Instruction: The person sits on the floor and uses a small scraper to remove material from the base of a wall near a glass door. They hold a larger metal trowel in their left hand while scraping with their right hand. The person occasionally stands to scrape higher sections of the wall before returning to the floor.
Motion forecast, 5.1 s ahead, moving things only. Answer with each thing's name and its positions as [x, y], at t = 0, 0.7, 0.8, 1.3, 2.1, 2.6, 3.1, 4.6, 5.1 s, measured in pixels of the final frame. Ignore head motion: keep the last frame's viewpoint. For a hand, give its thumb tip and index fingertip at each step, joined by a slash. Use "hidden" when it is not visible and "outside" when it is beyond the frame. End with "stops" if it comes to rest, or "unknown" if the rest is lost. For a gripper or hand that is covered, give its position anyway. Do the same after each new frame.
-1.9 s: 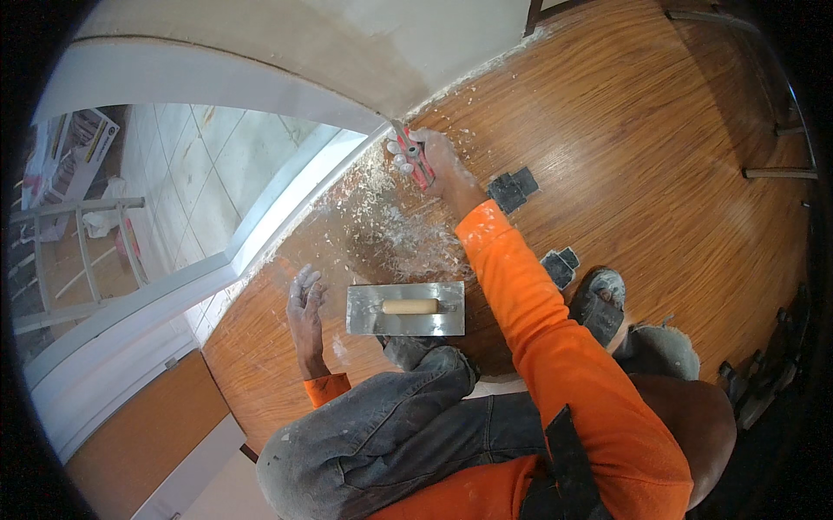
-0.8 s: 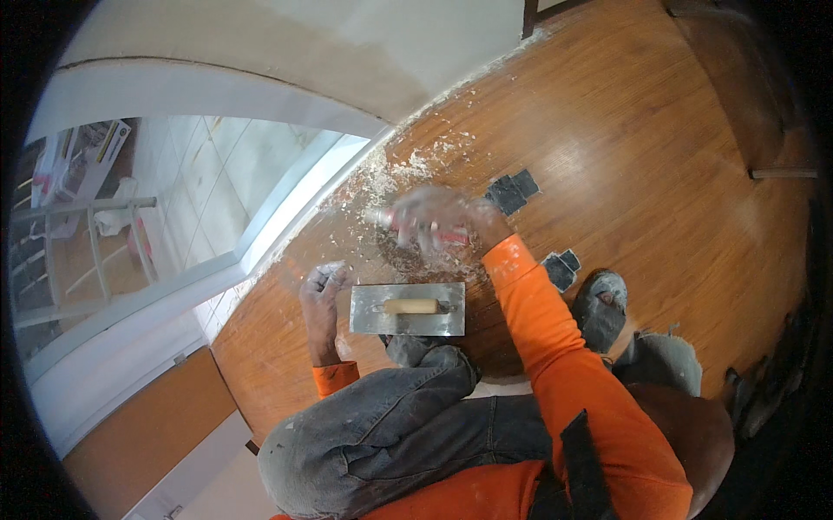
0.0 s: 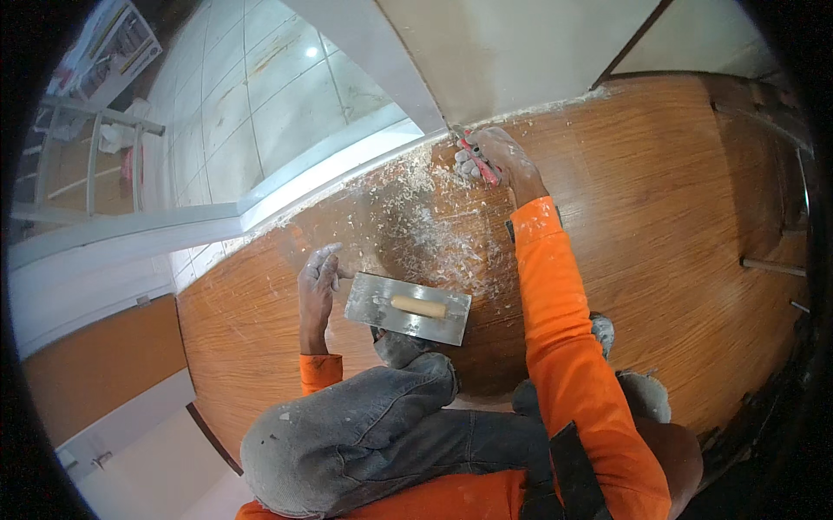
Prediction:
small red-handled scraper: [475, 156] [367, 263] [358, 261] [326, 268] [331, 266] [350, 264] [345, 259] [404, 264] [422, 244]
left hand: [337, 257]/[338, 247] [386, 253]/[399, 245] [378, 263]/[384, 255] [342, 264]/[346, 261] [349, 272]/[352, 267] [370, 271]/[370, 271] [365, 270]/[367, 265] [412, 264]/[406, 253] [419, 271]/[414, 256]
right hand: [467, 141]/[461, 149] [379, 244]/[374, 242] [412, 198]/[404, 197] [431, 180]/[442, 146] [445, 164]/[451, 148] [433, 138]/[431, 136] [380, 82]/[401, 83] [418, 286]/[424, 257] [428, 276]/[434, 243]

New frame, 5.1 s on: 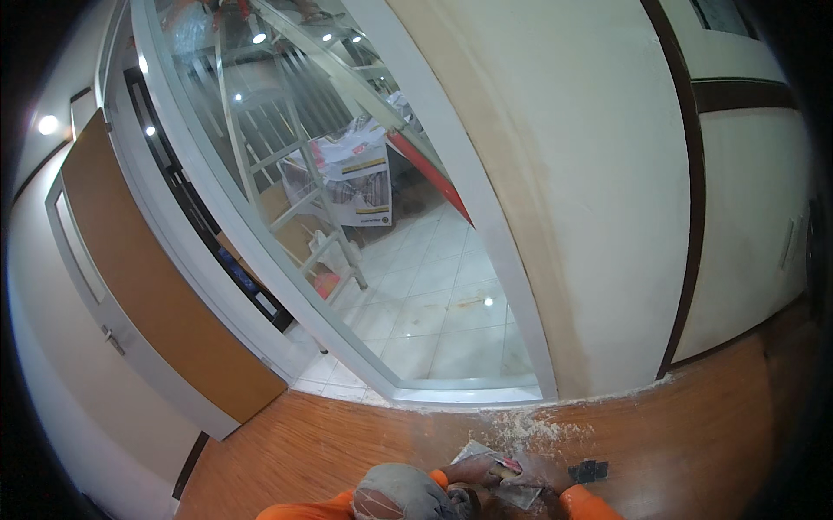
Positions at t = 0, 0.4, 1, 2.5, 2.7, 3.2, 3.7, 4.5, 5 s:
small red-handled scraper: [510, 464] [520, 446] [660, 319] [517, 137] [484, 103] [473, 110] [488, 139] [487, 142] [483, 116]
left hand: [498, 479]/[500, 471] [508, 478]/[514, 459] [463, 317]/[460, 311] [476, 470]/[478, 426] [454, 480]/[454, 443] [419, 475]/[415, 442] [413, 475]/[411, 438] stops
right hand: [503, 480]/[518, 466] [514, 454]/[526, 449] [671, 315]/[653, 313] [520, 153]/[526, 145] [487, 120]/[493, 111] [475, 127]/[481, 119] [490, 158]/[497, 148] [490, 163]/[494, 145] [491, 135]/[492, 124]

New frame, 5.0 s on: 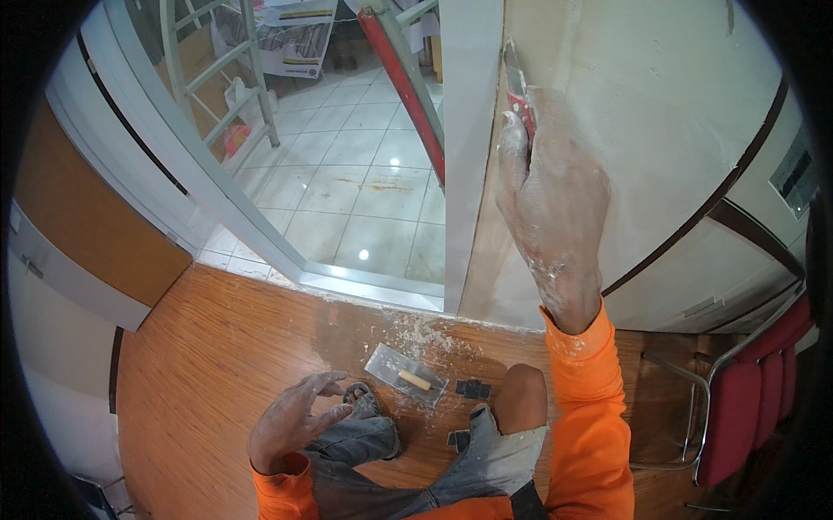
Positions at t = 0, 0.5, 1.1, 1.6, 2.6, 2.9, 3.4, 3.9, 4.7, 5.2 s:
small red-handled scraper: [519, 104] [532, 104] [528, 114] [530, 122] [515, 135] [528, 151] [514, 85] [525, 59] [509, 147] [509, 117]
right hand: [518, 133]/[523, 117] [529, 137]/[535, 117] [535, 145]/[534, 131] [531, 155]/[534, 136] [512, 164]/[519, 153] [528, 176]/[533, 158] [515, 111]/[528, 108] [526, 89]/[539, 88] [514, 159]/[529, 154] [512, 134]/[527, 133]

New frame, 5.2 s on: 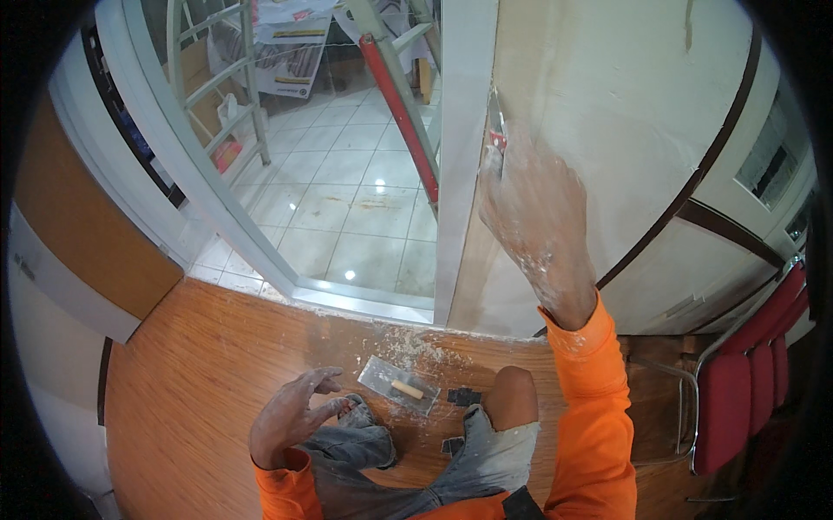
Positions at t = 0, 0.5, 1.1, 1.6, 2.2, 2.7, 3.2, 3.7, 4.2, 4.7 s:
small red-handled scraper: [496, 136] [468, 150] [499, 107] [502, 115] [503, 120] [498, 128] [520, 96] [517, 173] [499, 197] [497, 211]
right hand: [498, 151]/[511, 150] [478, 160]/[493, 156] [497, 124]/[510, 124] [498, 139]/[513, 136] [497, 141]/[512, 138] [498, 149]/[507, 147] [517, 120]/[523, 100] [520, 175]/[527, 164] [506, 193]/[512, 182] [506, 215]/[509, 203]

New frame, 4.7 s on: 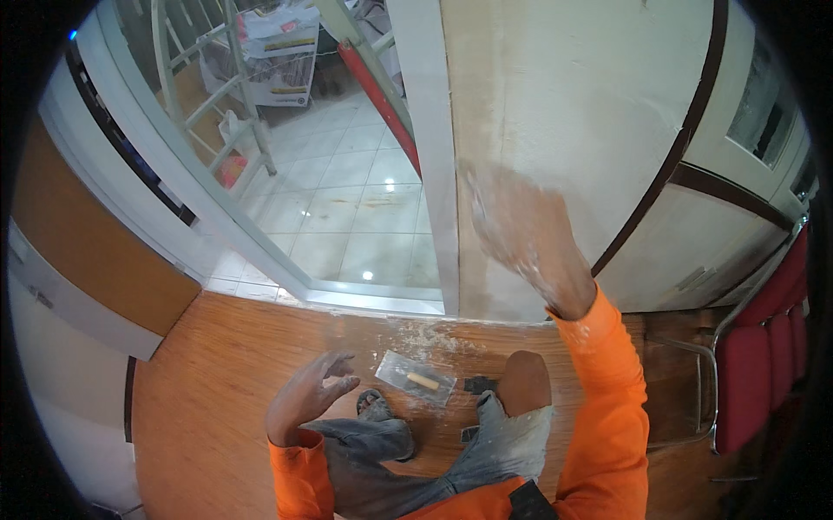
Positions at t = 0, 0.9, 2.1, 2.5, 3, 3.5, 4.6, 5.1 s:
small red-handled scraper: [474, 195] [493, 353] [456, 172] [417, 222] [374, 345] outside [194, 320] hidden
left hand: [355, 382]/[346, 354] [397, 411]/[411, 386] [311, 433]/[304, 429] [326, 370]/[311, 332] [347, 330]/[349, 333] [293, 362]/[301, 366] [174, 335]/[206, 335] [106, 274]/[122, 295]
right hand: [482, 198]/[485, 185] [503, 362]/[502, 355] [454, 204]/[467, 157] [407, 243]/[402, 220] [381, 351]/[379, 338] [490, 10]/[511, 7] [178, 314]/[201, 306] unknown

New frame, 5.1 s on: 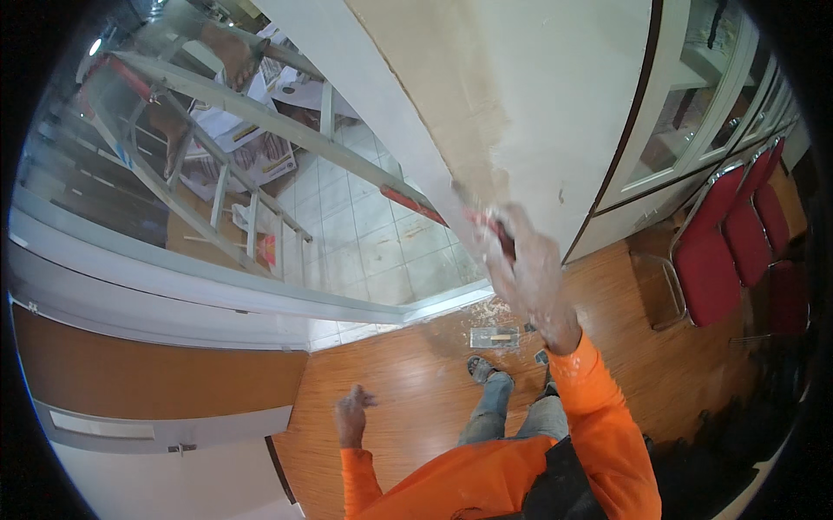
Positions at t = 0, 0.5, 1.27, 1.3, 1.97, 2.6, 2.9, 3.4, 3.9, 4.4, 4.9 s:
small red-handled scraper: [482, 218] [436, 119] [434, 138] [436, 137] [435, 147] [402, 77] [408, 106] [440, 147] [372, 29] [365, 12] [401, 79]
left hand: [360, 387]/[367, 389] [400, 451]/[397, 445] [406, 450]/[405, 445] [406, 451]/[404, 446] unknown
right hand: [482, 232]/[485, 213] [440, 147]/[447, 115] [441, 165]/[448, 149] [440, 164]/[447, 150] [441, 172]/[449, 162] [404, 103]/[411, 91] [414, 135]/[420, 116] [440, 161]/[444, 143] [380, 66]/[387, 35] [374, 39]/[377, 14] [406, 102]/[417, 82]

